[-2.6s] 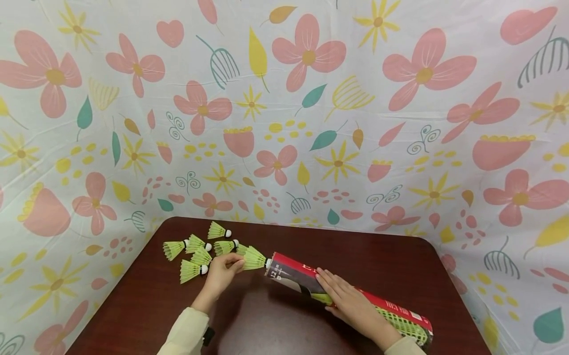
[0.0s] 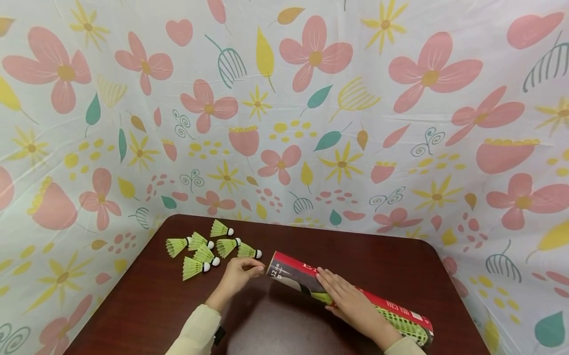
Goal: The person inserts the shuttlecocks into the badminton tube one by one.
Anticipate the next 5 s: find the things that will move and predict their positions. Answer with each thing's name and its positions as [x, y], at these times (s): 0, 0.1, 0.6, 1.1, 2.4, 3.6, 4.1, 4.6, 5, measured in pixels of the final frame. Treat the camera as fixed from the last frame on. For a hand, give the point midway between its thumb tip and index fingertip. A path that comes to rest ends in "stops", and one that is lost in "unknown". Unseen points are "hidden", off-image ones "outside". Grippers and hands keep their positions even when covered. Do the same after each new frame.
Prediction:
yellow shuttlecock: [248, 251] [248, 251] [248, 251] [248, 251] [247, 259] [254, 257] [260, 259] [264, 262] [266, 261]
left hand: [273, 268] [271, 267] [253, 257] [247, 248] [247, 259] [251, 260] [260, 261] [270, 264] [271, 263]

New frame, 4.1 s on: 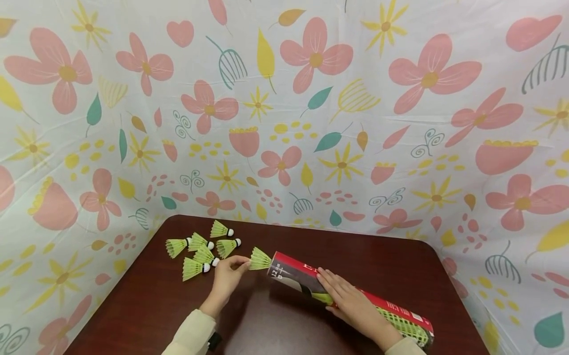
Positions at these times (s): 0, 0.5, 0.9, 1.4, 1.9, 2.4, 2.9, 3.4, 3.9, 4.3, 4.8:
left hand: [260, 262] [270, 264] [272, 263] [278, 267] [278, 268] [271, 265] [255, 257] [234, 246] [234, 247] [235, 248] [237, 252]

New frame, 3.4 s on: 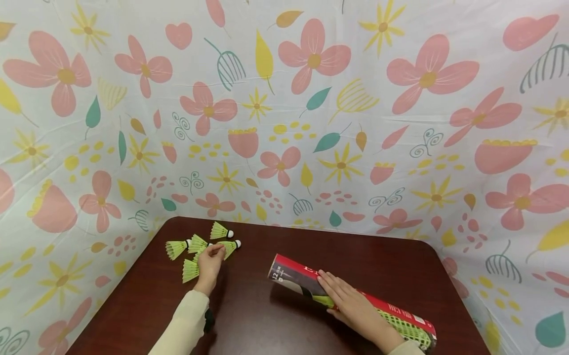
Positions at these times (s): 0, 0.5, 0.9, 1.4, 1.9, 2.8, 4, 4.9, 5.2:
yellow shuttlecock: [229, 248] [229, 248] [229, 248] [236, 251] [241, 251] [259, 255] [268, 261] hidden hidden
left hand: [233, 247] [233, 248] [235, 250] [237, 253] [240, 254] [257, 258] [273, 265] [275, 266] [264, 261]

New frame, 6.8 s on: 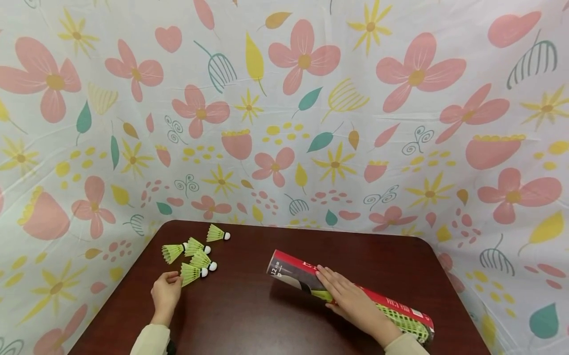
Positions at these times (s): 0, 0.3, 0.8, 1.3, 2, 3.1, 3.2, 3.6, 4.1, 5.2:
yellow shuttlecock: [192, 273] [194, 273] [196, 273] [203, 266] [229, 256] [257, 259] [258, 259] [260, 258] [263, 258] hidden
left hand: [188, 275] [191, 277] [192, 278] [200, 272] [226, 261] [259, 263] [260, 263] [264, 263] [269, 265] [252, 261]

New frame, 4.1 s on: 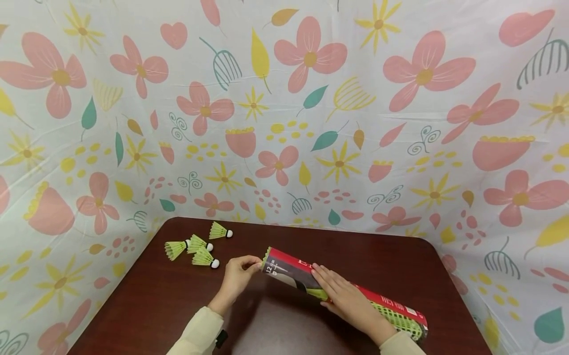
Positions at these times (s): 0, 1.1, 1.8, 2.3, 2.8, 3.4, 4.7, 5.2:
yellow shuttlecock: [204, 258] [204, 258] [204, 258] [207, 259] [214, 257] [228, 253] [259, 258] [260, 259]
left hand: [272, 264] [254, 259] [204, 252] [207, 256] [213, 256] [226, 254] [264, 260] [266, 261]

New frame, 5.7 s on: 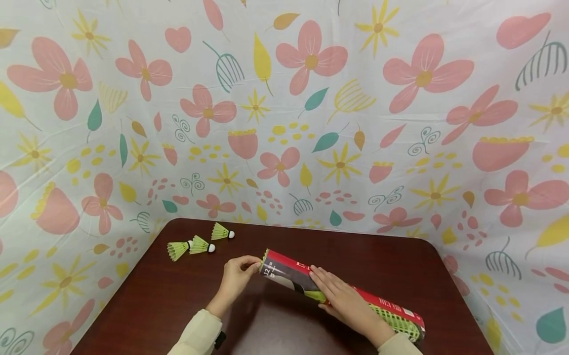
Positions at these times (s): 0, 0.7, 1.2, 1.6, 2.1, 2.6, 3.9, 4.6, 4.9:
yellow shuttlecock: [201, 246] [201, 246] [201, 246] [201, 246] [201, 246] [203, 246] [215, 249] [233, 248] [239, 248]
left hand: [271, 263] [272, 266] [255, 259] [229, 249] [202, 240] [203, 244] [215, 250] [233, 248] [239, 249]

